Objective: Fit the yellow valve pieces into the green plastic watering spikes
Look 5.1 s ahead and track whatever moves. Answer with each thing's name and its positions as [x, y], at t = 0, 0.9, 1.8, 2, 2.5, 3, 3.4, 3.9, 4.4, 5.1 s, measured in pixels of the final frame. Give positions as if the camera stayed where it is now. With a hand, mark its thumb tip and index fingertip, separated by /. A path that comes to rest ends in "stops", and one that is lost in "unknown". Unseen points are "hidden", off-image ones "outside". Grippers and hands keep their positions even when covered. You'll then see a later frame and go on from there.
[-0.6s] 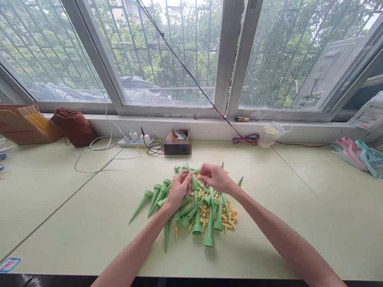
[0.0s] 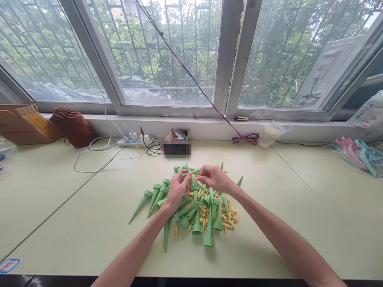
left hand: [193, 172]/[192, 175] [194, 172]/[192, 175] [202, 184]/[198, 176] [200, 185]/[200, 180] [199, 179]/[198, 176] [198, 178]/[196, 175] [198, 179]/[198, 173] [191, 170]/[192, 175] [198, 178]/[196, 174] [189, 171]/[193, 187]
right hand: [195, 178]/[204, 181] [196, 174]/[203, 182] [201, 175]/[203, 179] [202, 176]/[203, 180] [199, 178]/[202, 183] [200, 182]/[206, 187] [201, 176]/[208, 185] [200, 172]/[206, 181] stops

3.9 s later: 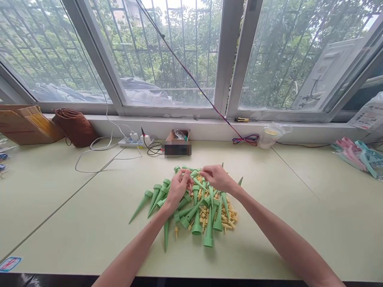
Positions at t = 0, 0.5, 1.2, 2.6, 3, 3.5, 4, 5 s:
green plastic watering spike: [195, 180] [196, 179] [193, 172] [197, 174] [197, 176] [197, 177] [196, 170] [196, 172]
left hand: [191, 171]/[192, 175] [198, 178]/[196, 174] [189, 171]/[193, 187] [197, 182]/[203, 175] [195, 175]/[196, 185] [200, 183]/[196, 183] [192, 174]/[196, 183] [198, 178]/[200, 174]
right hand: [201, 172]/[206, 181] [201, 172]/[209, 181] [201, 170]/[207, 179] [202, 170]/[212, 179] [202, 167]/[211, 176] [202, 170]/[211, 178] [203, 166]/[209, 176] [202, 167]/[212, 176]

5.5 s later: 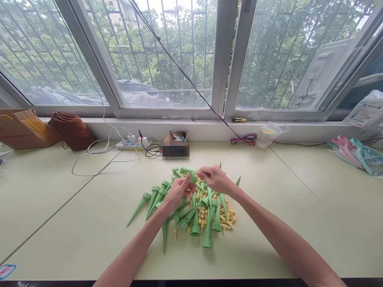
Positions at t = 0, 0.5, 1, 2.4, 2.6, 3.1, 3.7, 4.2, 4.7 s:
left hand: [192, 176]/[196, 190] [195, 180]/[193, 184] [199, 184]/[194, 177] [198, 181]/[200, 174] [190, 175]/[196, 179] [199, 185]/[197, 183] [190, 174]/[194, 190] [201, 186]/[196, 188] [199, 186]/[198, 184]

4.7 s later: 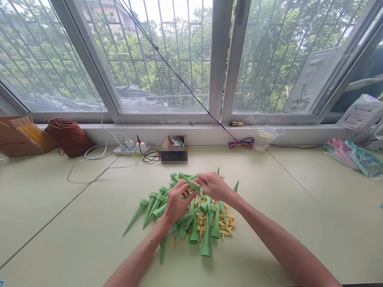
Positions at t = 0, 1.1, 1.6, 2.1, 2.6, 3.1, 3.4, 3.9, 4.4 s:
green plastic watering spike: [191, 184] [198, 179] [191, 186] [210, 159] [211, 159] [204, 162] [209, 173] [208, 172] [206, 168]
yellow valve piece: [197, 182] [202, 173] [194, 180] [218, 155] [219, 159] [213, 166] [212, 162] [212, 163] [213, 165]
left hand: [197, 191]/[196, 189] [190, 182]/[191, 185] [196, 190]/[194, 189] [205, 160]/[211, 154] [194, 154]/[203, 177] [212, 178]/[215, 174] [204, 170]/[215, 160] [209, 168]/[207, 180] [202, 167]/[210, 164]
right hand: [198, 179]/[206, 186] [201, 170]/[207, 180] [195, 178]/[205, 185] [219, 148]/[225, 168] [221, 153]/[228, 170] [214, 161]/[229, 174] [214, 158]/[225, 174] [215, 159]/[227, 173] [214, 158]/[222, 175]

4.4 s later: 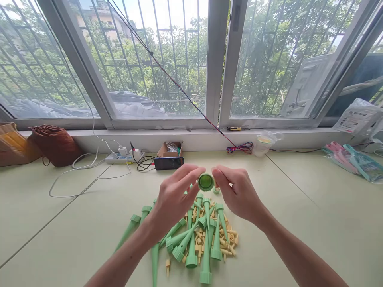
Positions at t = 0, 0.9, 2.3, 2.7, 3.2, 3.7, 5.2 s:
green plastic watering spike: [206, 182] [204, 174] [206, 183] stops
left hand: [200, 180]/[210, 176] [212, 190]/[211, 186] [214, 185]/[208, 180] [210, 177]/[210, 186] [208, 175]/[207, 187] [211, 174]/[208, 185] [208, 172]/[206, 185]
right hand: [214, 170]/[223, 189] [214, 171]/[230, 187] [211, 167]/[220, 187] [205, 174]/[213, 190] [204, 174]/[210, 190] [205, 171]/[210, 186] [205, 170]/[210, 187]

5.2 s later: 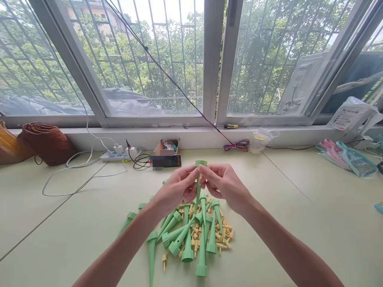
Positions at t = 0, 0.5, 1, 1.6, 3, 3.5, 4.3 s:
right hand: [199, 167]/[204, 184] [198, 169]/[206, 184] [198, 170]/[207, 184] [194, 177]/[203, 185] [197, 182]/[207, 186] [191, 184]/[204, 187] [191, 184]/[204, 186]

